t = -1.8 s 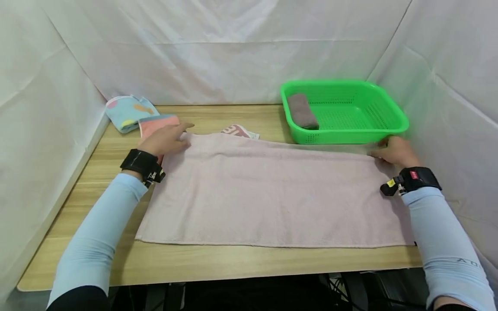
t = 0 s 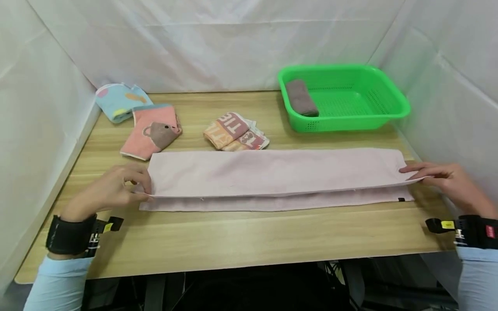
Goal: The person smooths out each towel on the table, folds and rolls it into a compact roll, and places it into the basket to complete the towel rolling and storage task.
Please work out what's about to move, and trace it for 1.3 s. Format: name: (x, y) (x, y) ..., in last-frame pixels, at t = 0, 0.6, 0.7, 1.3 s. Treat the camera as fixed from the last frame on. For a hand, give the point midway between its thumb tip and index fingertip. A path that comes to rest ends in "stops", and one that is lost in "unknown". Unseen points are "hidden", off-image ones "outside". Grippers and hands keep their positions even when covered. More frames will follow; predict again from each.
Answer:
left hand: (147, 200) (157, 206) (161, 190) (180, 169)
right hand: (415, 178) (409, 182) (402, 171) (394, 160)

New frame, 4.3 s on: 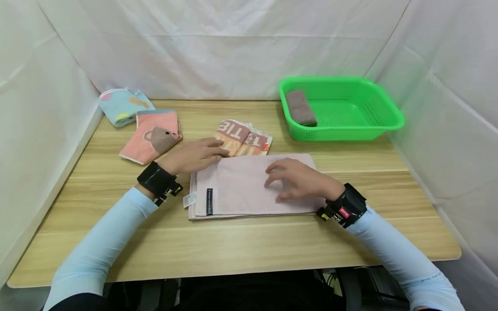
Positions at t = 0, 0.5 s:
rabbit-lettered printed towel: (243, 139) (203, 121)
left hand: (222, 154) (203, 138)

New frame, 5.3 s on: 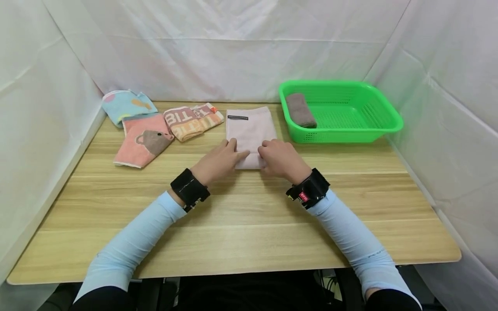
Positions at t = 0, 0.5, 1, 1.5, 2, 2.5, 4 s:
pale pink towel: (251, 138) (252, 138) (248, 141) (253, 143) (253, 144) (247, 150) (246, 154)
right hand: (265, 161) (267, 161) (260, 157) (258, 157) (259, 153) (259, 166) (253, 157)

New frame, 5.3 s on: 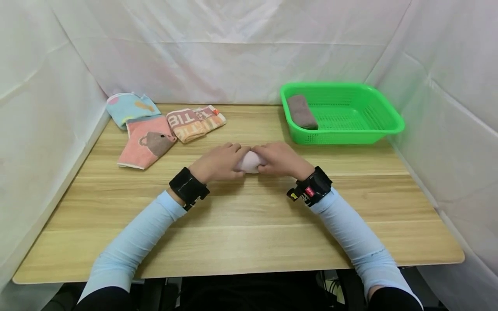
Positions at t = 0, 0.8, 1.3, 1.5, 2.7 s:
pale pink towel: (251, 162) (258, 165) (262, 166) (260, 161) (317, 110)
left hand: (246, 160) (242, 148) (245, 141) (245, 137) (247, 136)
right hand: (255, 161) (257, 152) (258, 166) (257, 159) (321, 114)

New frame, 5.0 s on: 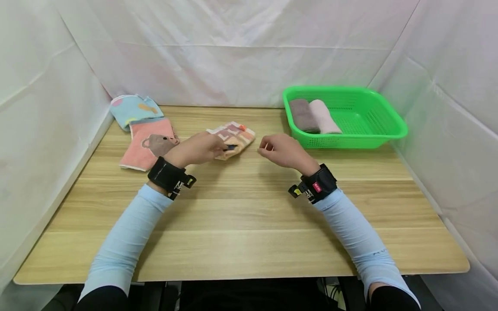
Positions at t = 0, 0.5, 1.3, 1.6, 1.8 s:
rabbit-lettered printed towel: (232, 139) (250, 158) (249, 166) (249, 168) (250, 153)
left hand: (221, 154) (239, 156) (236, 147) (230, 149) (223, 145)
right hand: (258, 151) (256, 157) (261, 157) (266, 155) (275, 143)

